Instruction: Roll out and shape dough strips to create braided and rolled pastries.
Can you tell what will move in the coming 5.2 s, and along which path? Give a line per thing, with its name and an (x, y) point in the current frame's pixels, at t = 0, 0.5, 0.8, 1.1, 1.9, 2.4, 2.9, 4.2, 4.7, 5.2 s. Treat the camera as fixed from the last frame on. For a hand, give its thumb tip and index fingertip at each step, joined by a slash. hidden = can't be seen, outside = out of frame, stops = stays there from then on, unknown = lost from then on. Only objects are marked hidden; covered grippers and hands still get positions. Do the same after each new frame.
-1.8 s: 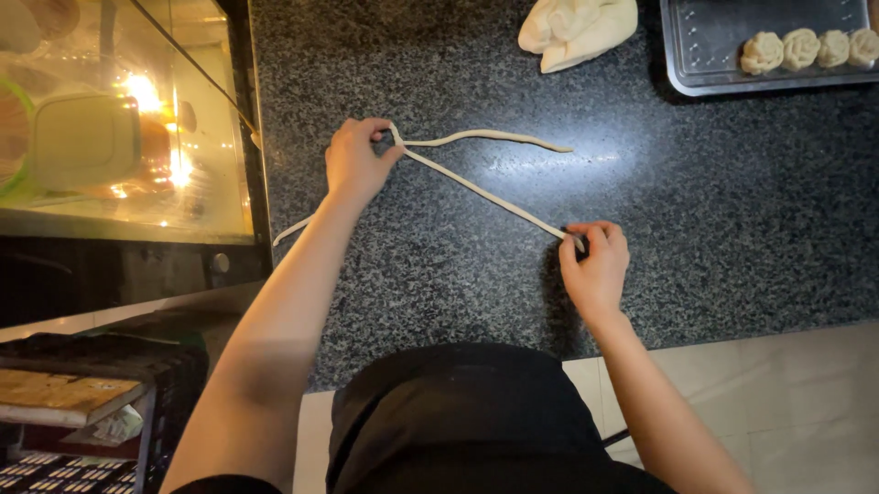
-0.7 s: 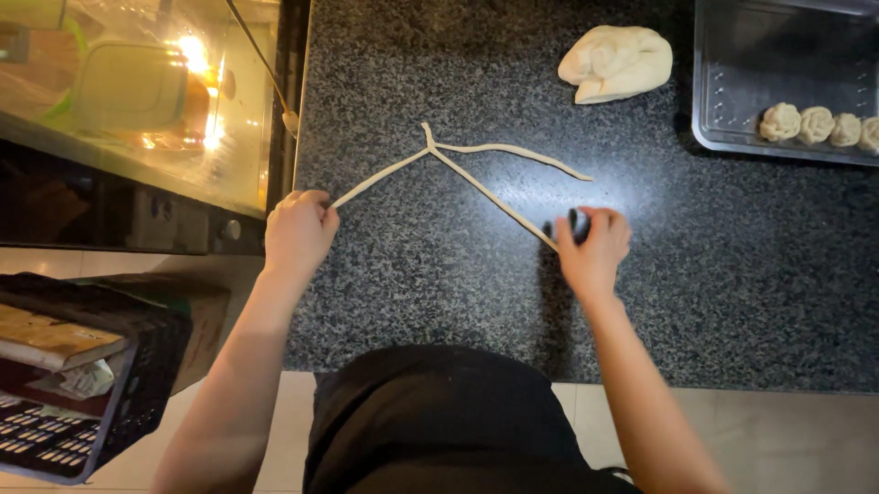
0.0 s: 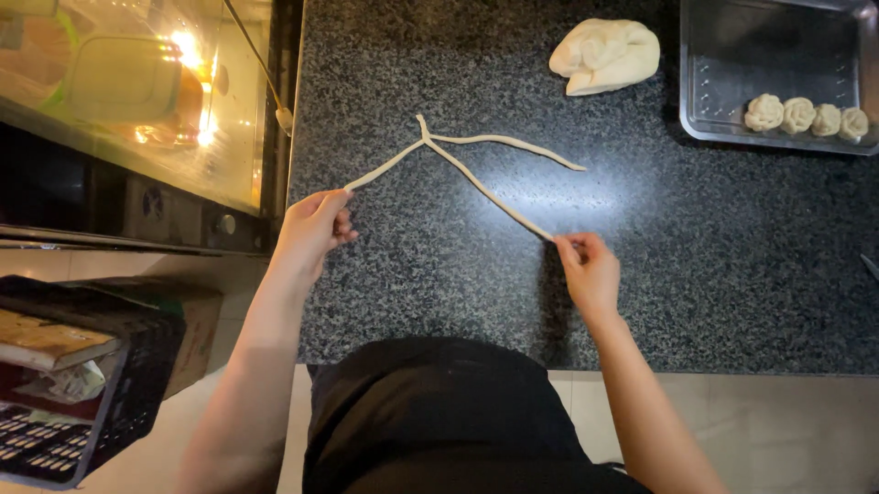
three-strand dough braid: (429, 143) (424, 140) (426, 142) (431, 146) (460, 171) (433, 153) (429, 152) (442, 170) (439, 172) (435, 175)
left hand: (345, 193)/(351, 203) (345, 216)/(351, 218) (346, 221)/(351, 219) (344, 218)/(350, 217) (464, 156)/(465, 160) (516, 282)/(519, 278) (369, 245)/(359, 244) (409, 270)/(399, 264) (356, 221)/(351, 232) (511, 233)/(504, 235)
right hand: (561, 239)/(566, 243) (577, 195)/(587, 190) (563, 139)/(571, 142) (439, 194)/(447, 190) (517, 235)/(522, 229) (572, 175)/(576, 177) (360, 246)/(360, 243) (481, 165)/(486, 167) (397, 298)/(394, 290) (519, 260)/(529, 255)

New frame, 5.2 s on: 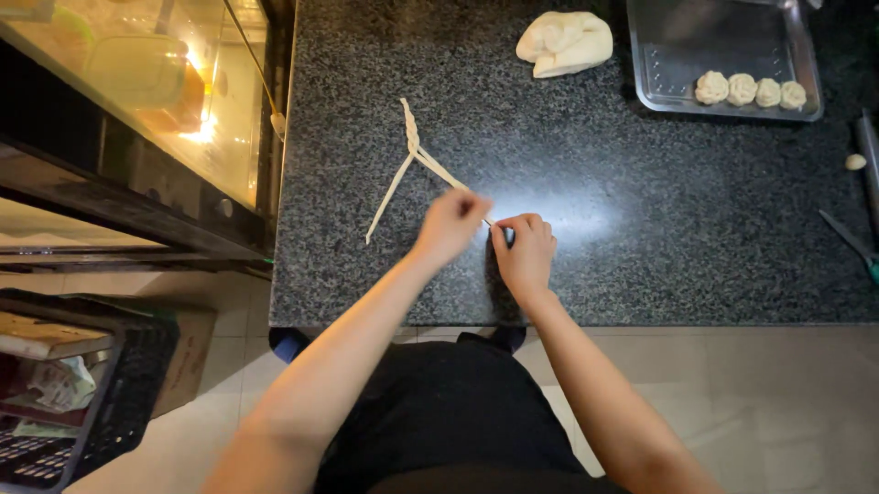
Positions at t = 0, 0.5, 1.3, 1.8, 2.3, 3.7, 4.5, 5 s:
three-strand dough braid: (415, 152) (418, 150) (417, 159) (412, 166) (415, 157) (413, 161) (419, 173) (416, 170)
left hand: (487, 203)/(481, 208) (436, 254)/(436, 253) (394, 164)/(393, 166) (474, 239)/(468, 224) (375, 235)/(365, 228) (397, 165)/(403, 172) (485, 224)/(492, 228) (408, 257)/(405, 254)
right hand: (496, 229)/(505, 223) (471, 142)/(479, 140) (473, 243)/(492, 224) (532, 178)/(532, 182) (369, 204)/(365, 191) (435, 222)/(444, 213) (472, 152)/(472, 142) (387, 212)/(386, 205)

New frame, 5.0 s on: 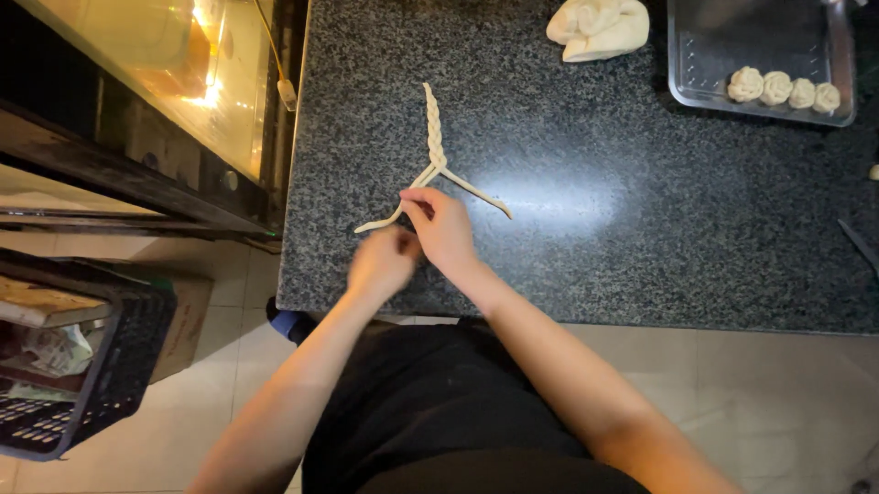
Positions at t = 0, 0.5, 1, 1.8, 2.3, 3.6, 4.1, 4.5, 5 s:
left hand: (423, 249)/(420, 245) (368, 179)/(364, 185) (471, 200)/(471, 194) (498, 247)/(500, 253) (392, 183)/(387, 182) (476, 230)/(478, 208) (407, 231)/(411, 225) (396, 216)/(390, 212) (437, 208)/(441, 207)
right hand: (405, 203)/(403, 194) (397, 226)/(404, 219) (442, 246)/(440, 236) (493, 161)/(490, 160) (406, 196)/(410, 193) (519, 197)/(525, 199) (410, 208)/(414, 200) (404, 243)/(410, 235) (394, 269)/(396, 238)

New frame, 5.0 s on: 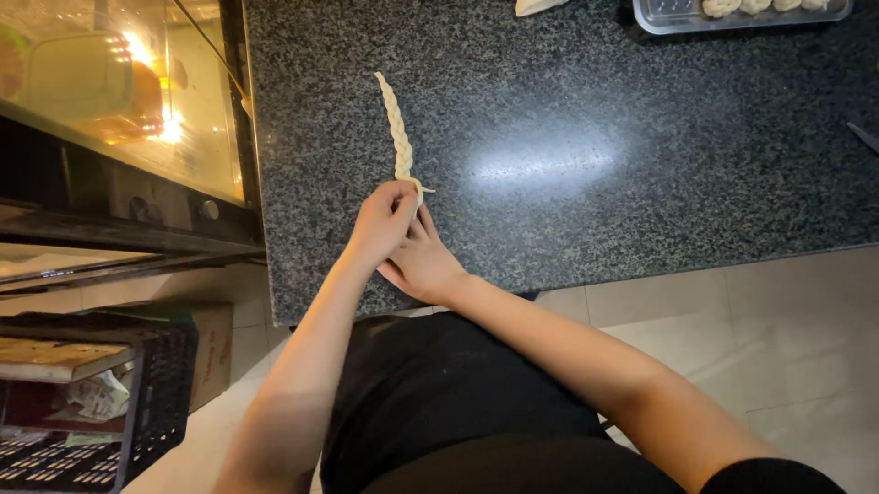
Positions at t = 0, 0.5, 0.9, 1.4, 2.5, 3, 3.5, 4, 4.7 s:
left hand: (411, 197)/(415, 195) (418, 208)/(412, 210) (441, 215)/(436, 214) (460, 233)/(457, 209) (395, 218)/(395, 211) (397, 214)/(396, 205) (391, 191)/(393, 183) (392, 206)/(397, 194) (407, 202)/(412, 192)
right hand: (379, 266)/(375, 235) (428, 200)/(432, 177) (465, 189)/(469, 189) (457, 185)/(458, 185) (435, 217)/(438, 211) (415, 191)/(418, 188) (408, 235)/(401, 215) (424, 232)/(423, 221) (425, 241)/(420, 230)

